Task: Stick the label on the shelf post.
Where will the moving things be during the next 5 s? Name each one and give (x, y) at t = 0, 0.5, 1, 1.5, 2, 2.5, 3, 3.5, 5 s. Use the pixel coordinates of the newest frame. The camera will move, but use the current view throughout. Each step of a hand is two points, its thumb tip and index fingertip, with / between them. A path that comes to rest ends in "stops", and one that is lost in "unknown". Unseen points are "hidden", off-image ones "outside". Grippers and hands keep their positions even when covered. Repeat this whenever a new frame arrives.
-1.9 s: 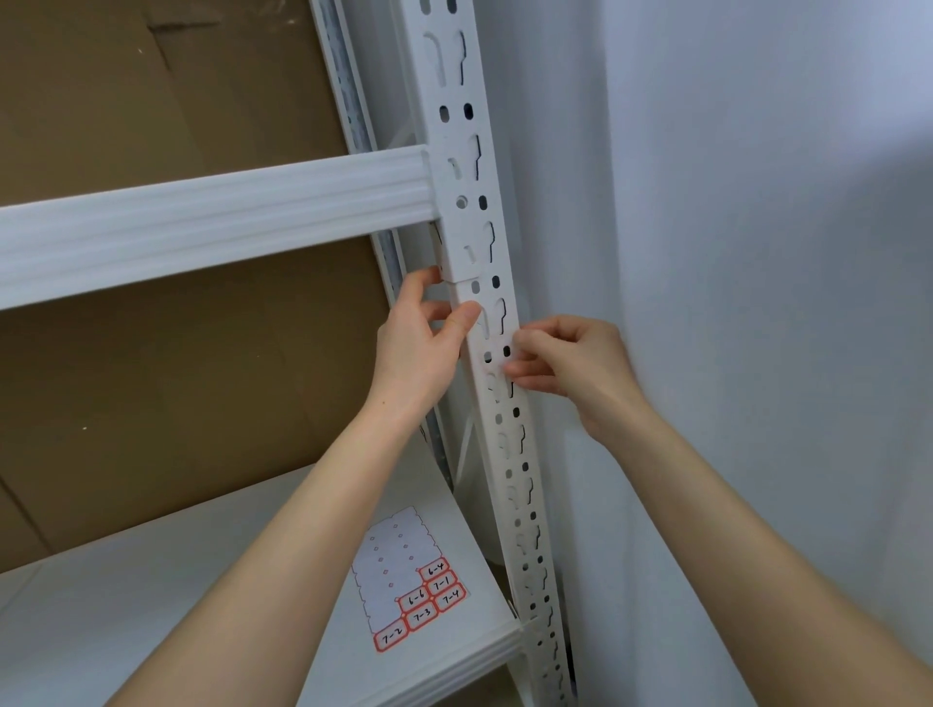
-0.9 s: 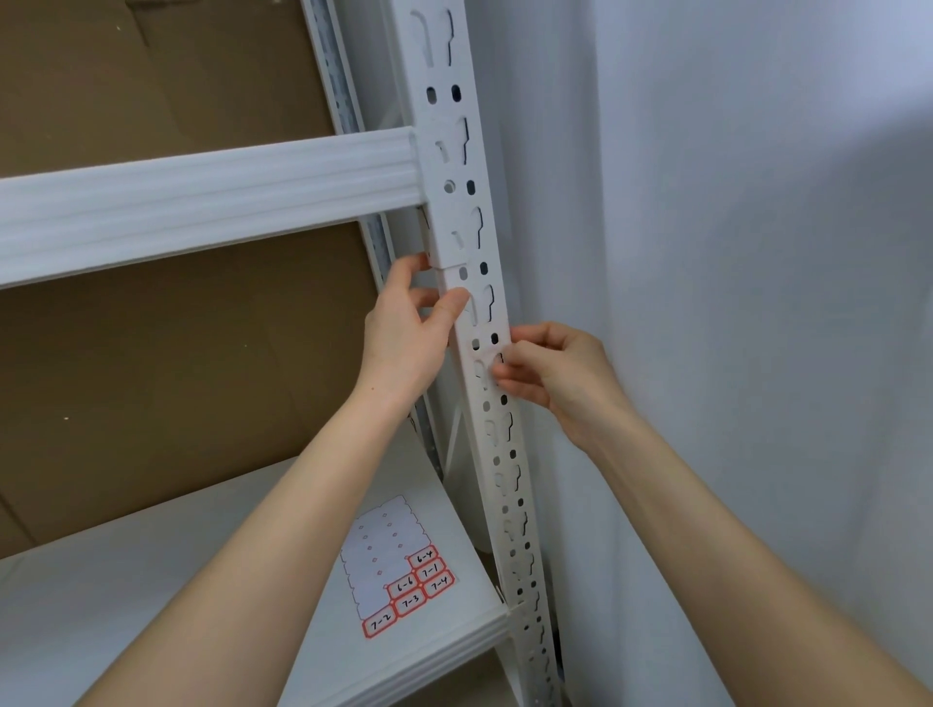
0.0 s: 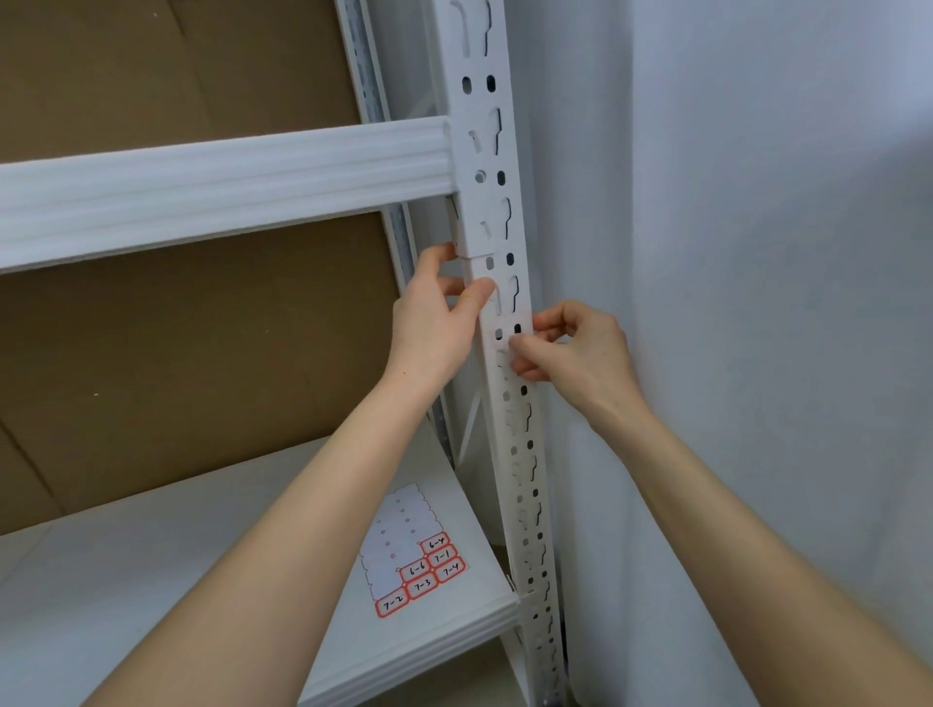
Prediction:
right hand: (520, 340)/(526, 330) (521, 343)/(529, 334) (519, 339)/(527, 339) (517, 333)/(528, 340) (530, 324)/(540, 336) (542, 324)/(551, 358) (526, 315)/(532, 331) (509, 312)/(529, 324) (522, 325)/(510, 319)

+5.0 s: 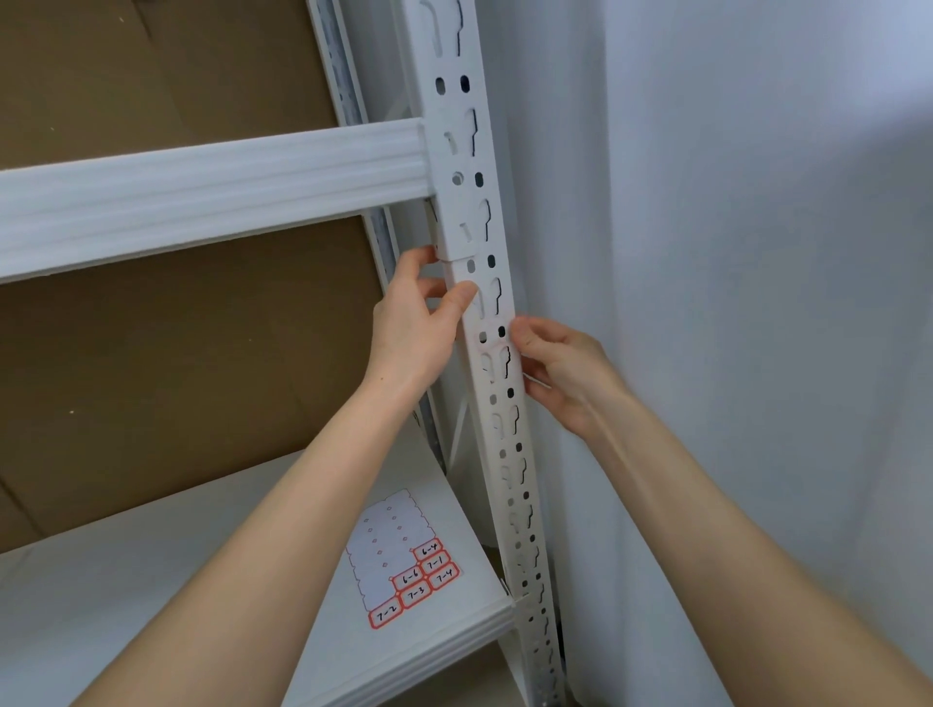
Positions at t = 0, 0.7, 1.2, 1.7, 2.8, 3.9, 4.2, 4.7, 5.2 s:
right hand: (507, 325)/(495, 319) (489, 324)/(501, 324) (484, 330)/(502, 325) (531, 340)/(543, 391) (458, 320)/(517, 327) (533, 334)/(524, 340) (495, 332)/(518, 337) (536, 337)/(522, 344) (508, 330)/(515, 340)

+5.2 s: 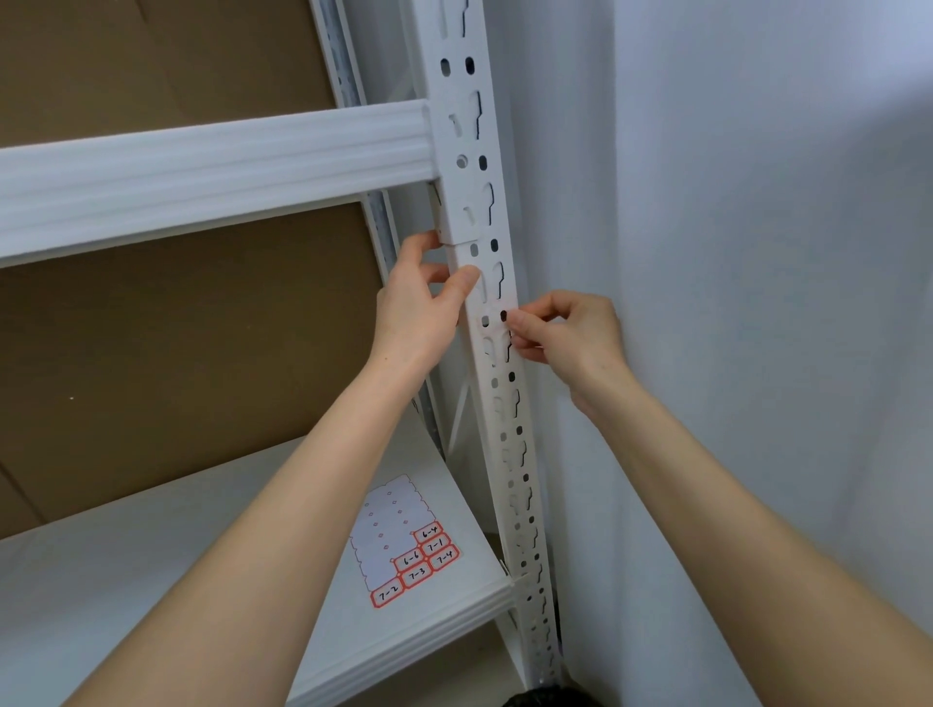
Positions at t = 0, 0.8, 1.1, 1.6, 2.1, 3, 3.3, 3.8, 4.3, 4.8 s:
right hand: (510, 315)/(517, 325) (513, 337)/(519, 333) (509, 330)/(520, 328) (509, 326)/(520, 326) (523, 340)/(521, 334) (536, 306)/(526, 309) (464, 299)/(508, 284) (496, 290)/(511, 304) (510, 294)/(533, 320) (510, 294)/(529, 320)

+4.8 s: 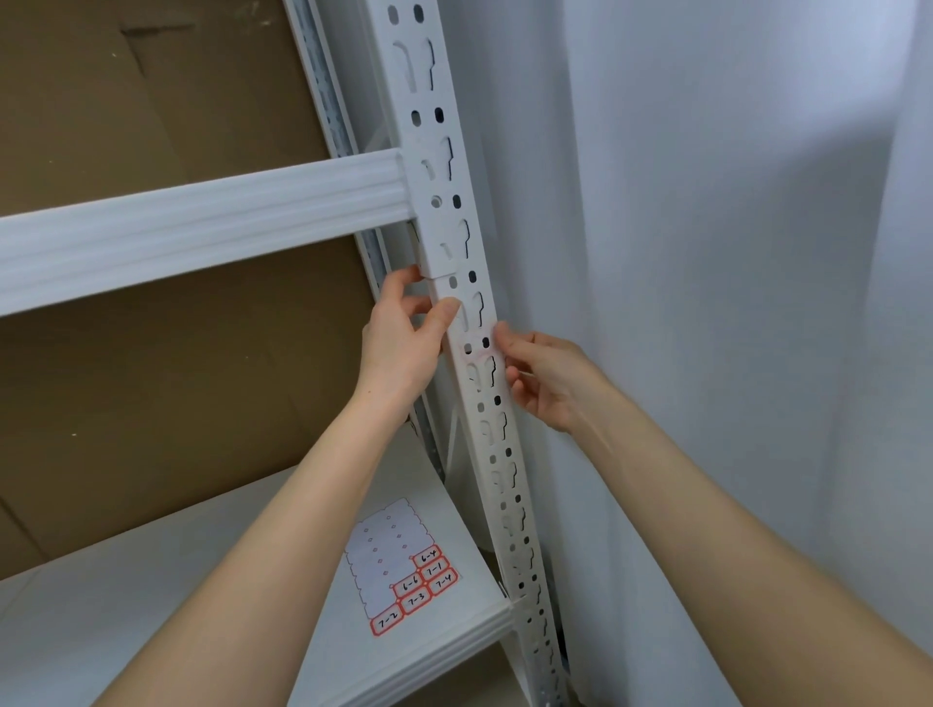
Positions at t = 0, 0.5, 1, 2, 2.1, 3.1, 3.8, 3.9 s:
right hand: (490, 323)/(509, 348) (516, 338)/(530, 382) (472, 338)/(490, 343) (483, 348)/(484, 344) (483, 349)/(482, 346) (480, 330)/(494, 332) (497, 367)/(505, 362) (511, 343)/(506, 348)

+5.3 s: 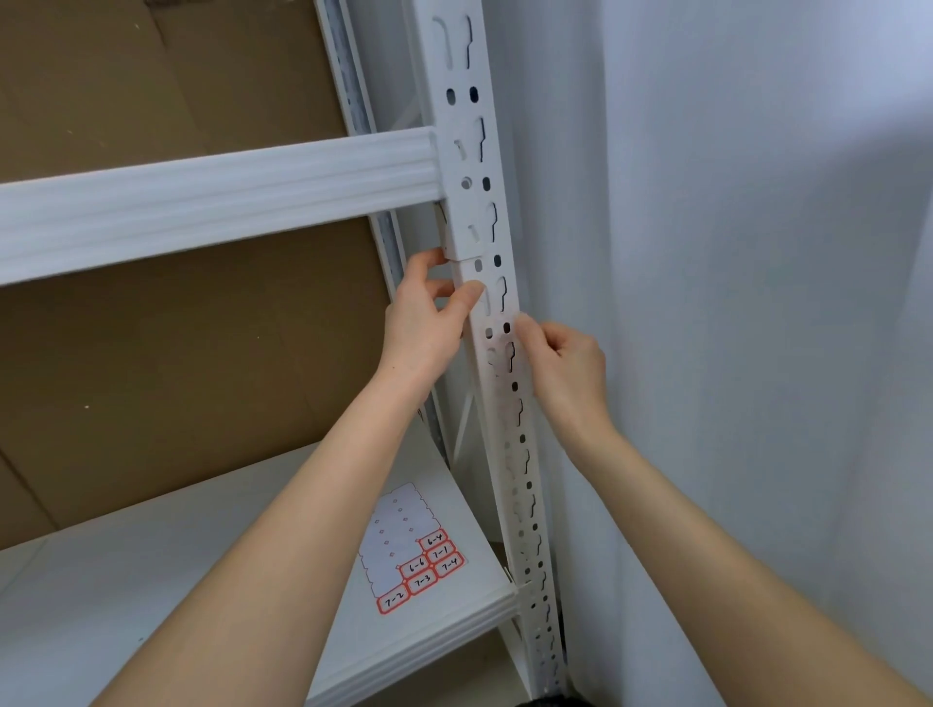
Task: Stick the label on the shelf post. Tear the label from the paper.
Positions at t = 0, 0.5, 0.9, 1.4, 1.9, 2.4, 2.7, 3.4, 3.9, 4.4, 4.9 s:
left hand: (477, 281)/(449, 249) (479, 281)/(449, 249) (483, 280)/(451, 248) (477, 282)/(449, 248) (478, 282)/(450, 249) (476, 281)/(453, 249) (475, 282)/(453, 249) (479, 279)/(454, 249) (476, 280)/(453, 249) (484, 277)/(451, 245) (389, 341)/(376, 310)
right hand: (522, 321)/(540, 363) (494, 315)/(526, 340) (494, 339)/(528, 351) (476, 335)/(521, 337) (480, 342)/(524, 338) (503, 339)/(518, 348) (533, 335)/(529, 344) (506, 335)/(514, 346) (534, 346)/(522, 356) (542, 315)/(529, 335) (519, 315)/(527, 325)

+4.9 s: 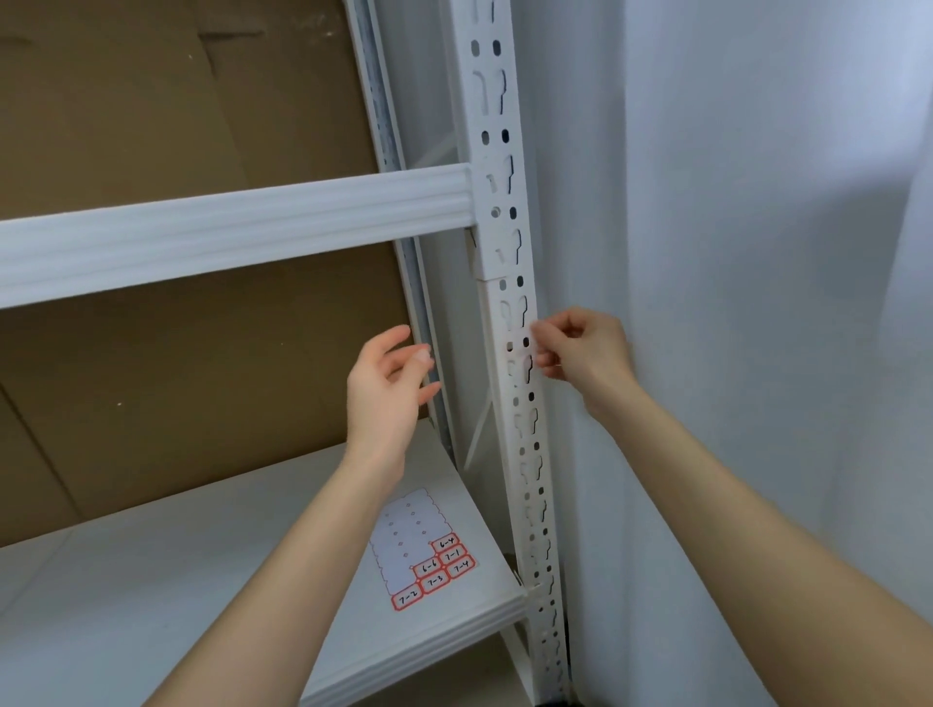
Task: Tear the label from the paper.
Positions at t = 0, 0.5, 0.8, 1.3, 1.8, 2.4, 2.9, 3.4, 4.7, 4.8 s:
white sheet of red-bordered labels: (420, 548) (420, 548) (420, 548) (413, 539) (406, 525) (427, 537) (409, 504) (422, 477) (434, 478) (435, 479)
left hand: (420, 351)/(407, 323) (400, 423)/(405, 401) (376, 517)/(383, 501) (419, 580)/(418, 555) (408, 545)/(368, 518) (390, 538)/(393, 529) (421, 549)/(426, 529) (437, 551)/(441, 539) (461, 545)/(467, 533) (462, 546)/(468, 532)
right hand: (537, 331)/(543, 341) (539, 470)/(549, 500) (486, 588)/(486, 573) (450, 532)/(464, 521) (440, 534)/(434, 534) (484, 512)/(493, 491) (438, 579)/(448, 569) (460, 561)/(467, 567) (487, 554)/(488, 578) (490, 556)/(487, 577)

